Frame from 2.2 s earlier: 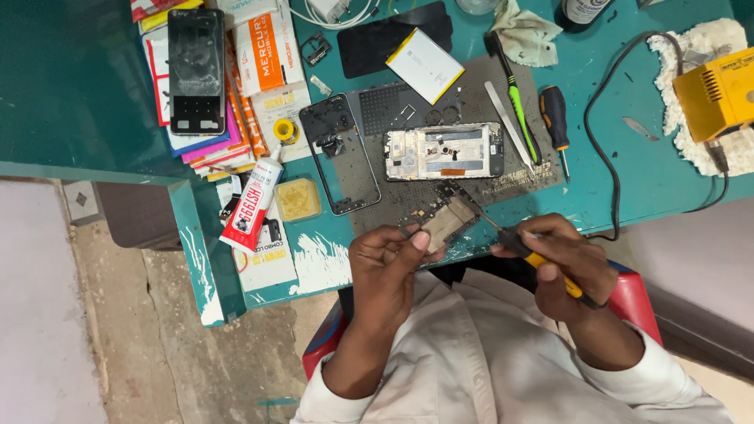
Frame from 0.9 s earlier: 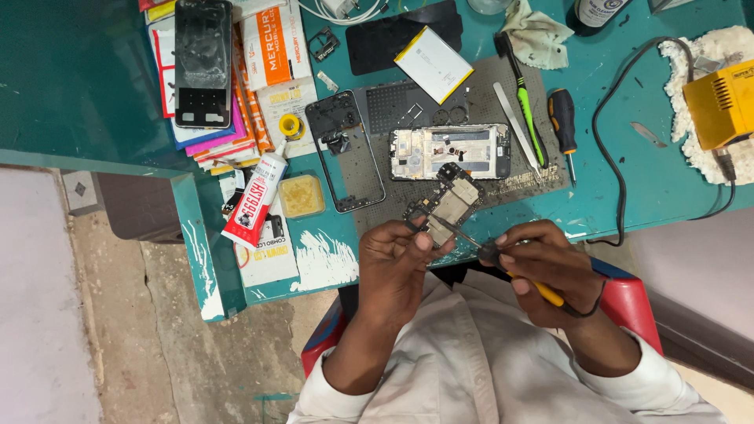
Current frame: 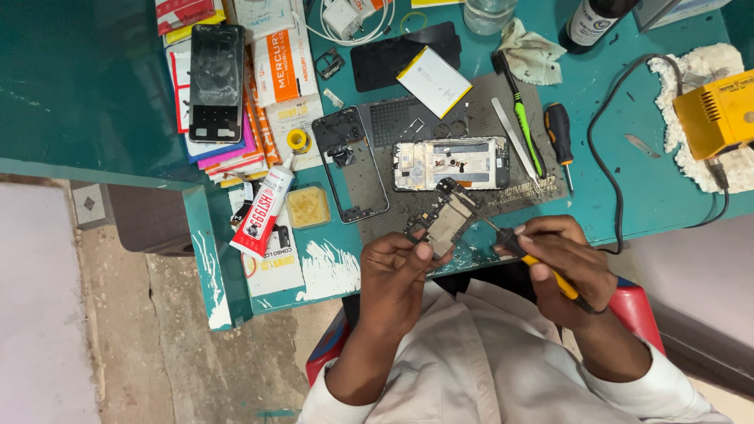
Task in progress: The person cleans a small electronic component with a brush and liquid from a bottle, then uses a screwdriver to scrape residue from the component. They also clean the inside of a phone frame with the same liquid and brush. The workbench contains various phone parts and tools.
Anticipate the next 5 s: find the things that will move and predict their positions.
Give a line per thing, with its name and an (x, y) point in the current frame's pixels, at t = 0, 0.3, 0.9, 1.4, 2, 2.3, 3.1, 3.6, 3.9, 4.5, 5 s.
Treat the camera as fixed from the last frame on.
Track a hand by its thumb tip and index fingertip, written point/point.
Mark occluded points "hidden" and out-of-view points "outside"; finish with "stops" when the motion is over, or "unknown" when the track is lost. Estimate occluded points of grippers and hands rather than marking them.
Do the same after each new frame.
yellow and black screwdriver: (527, 258) (519, 258) (501, 269) (521, 257) (521, 255) (513, 260) (498, 273) (519, 258) (521, 258) (508, 268) (495, 274)
right hand: (530, 258)/(521, 235) (521, 265)/(517, 246) (513, 279)/(504, 262) (526, 261)/(518, 239) (530, 256)/(519, 235) (518, 268)/(514, 247) (508, 279)/(500, 258) (528, 261)/(519, 240) (534, 260)/(522, 238) (516, 276)/(510, 252) (507, 282)/(497, 262)

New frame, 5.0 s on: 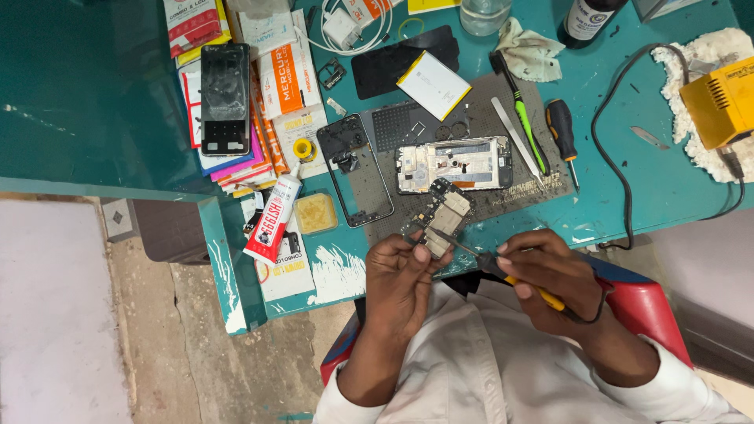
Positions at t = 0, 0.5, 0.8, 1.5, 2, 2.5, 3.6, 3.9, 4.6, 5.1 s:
small phone circuit board with metal shields: (438, 219) (423, 215) (440, 219) (442, 237) (447, 248) (443, 248) (442, 246) (444, 247) (410, 224) (460, 210)
yellow and black screwdriver: (503, 273) (563, 222) (581, 213) (568, 255) (522, 275) (512, 283) (511, 281) (510, 276) (554, 258) (565, 190)
left hand: (422, 250)/(415, 248) (413, 215)/(410, 207) (437, 221)/(423, 207) (438, 248)/(427, 224) (442, 260)/(432, 237) (437, 262)/(425, 243) (436, 260)/(425, 241) (437, 263)/(425, 245) (426, 248)/(400, 217) (456, 227)/(431, 195)
right hand: (515, 280)/(505, 261) (591, 240)/(575, 207) (606, 221)/(587, 202) (587, 275)/(571, 240) (527, 281)/(516, 252) (510, 284)/(504, 263) (509, 282)/(503, 261) (509, 279)/(502, 258) (566, 269)/(552, 235) (566, 199)/(566, 177)

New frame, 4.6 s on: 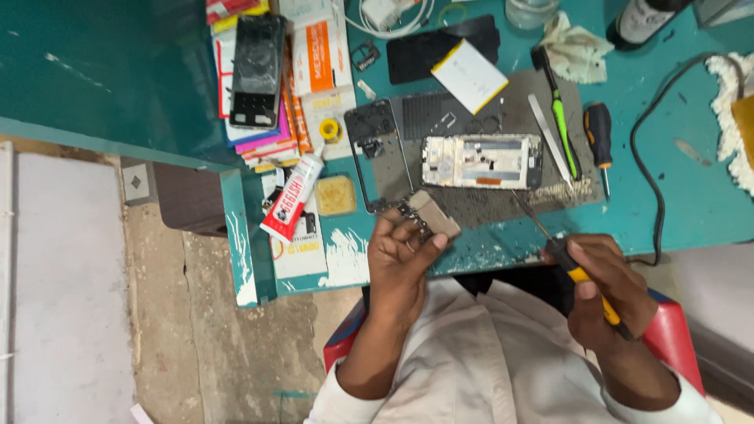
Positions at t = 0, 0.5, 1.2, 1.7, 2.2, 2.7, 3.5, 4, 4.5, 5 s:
small phone circuit board with metal shields: (426, 217) (478, 208) (479, 202) (483, 204) (481, 208) (484, 202) (488, 205) (487, 206) (488, 205) (473, 194)
yellow and black screwdriver: (573, 266) (590, 198) (584, 192) (586, 191) (595, 189) (593, 184) stops
left hand: (441, 243)/(417, 209) (472, 224)/(450, 190) (475, 219)/(468, 190) (479, 221)/(472, 195) (476, 222)/(475, 208) (478, 220)/(479, 200) (485, 223)/(481, 202) (486, 225)/(481, 203) (486, 225)/(483, 204) (474, 215)/(458, 188)
right hand: (585, 278)/(574, 243) (590, 208)/(593, 185) (587, 199)/(590, 184) (586, 200)/(591, 185) (571, 207)/(577, 190) (572, 203)/(579, 185) (571, 203)/(581, 185) (570, 204)/(578, 186) (569, 206)/(577, 186) (574, 199)/(577, 183)

